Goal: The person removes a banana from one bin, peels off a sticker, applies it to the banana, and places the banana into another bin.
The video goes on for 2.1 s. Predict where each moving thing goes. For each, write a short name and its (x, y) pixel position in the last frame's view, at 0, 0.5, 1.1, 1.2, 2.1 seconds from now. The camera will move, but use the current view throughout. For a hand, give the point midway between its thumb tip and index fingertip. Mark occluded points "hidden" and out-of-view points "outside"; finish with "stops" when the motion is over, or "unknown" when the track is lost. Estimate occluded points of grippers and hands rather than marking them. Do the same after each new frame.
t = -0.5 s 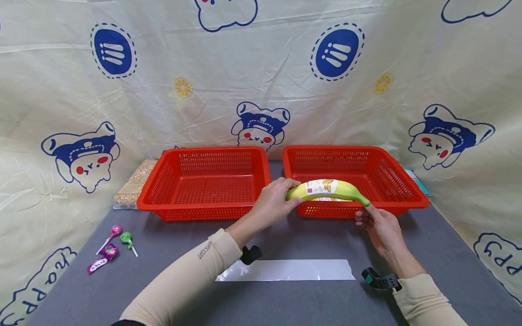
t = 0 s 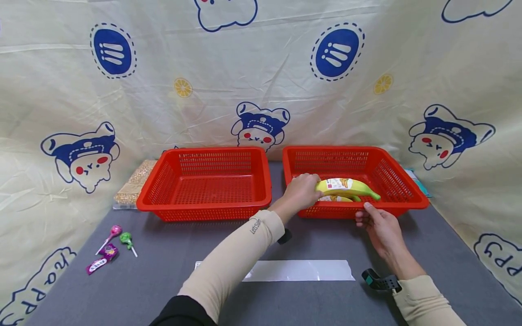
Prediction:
yellow banana with sticker: (341, 187) (336, 189) (334, 190) (334, 190) (335, 195)
yellow banana with sticker: (331, 199) hidden hidden hidden (326, 186)

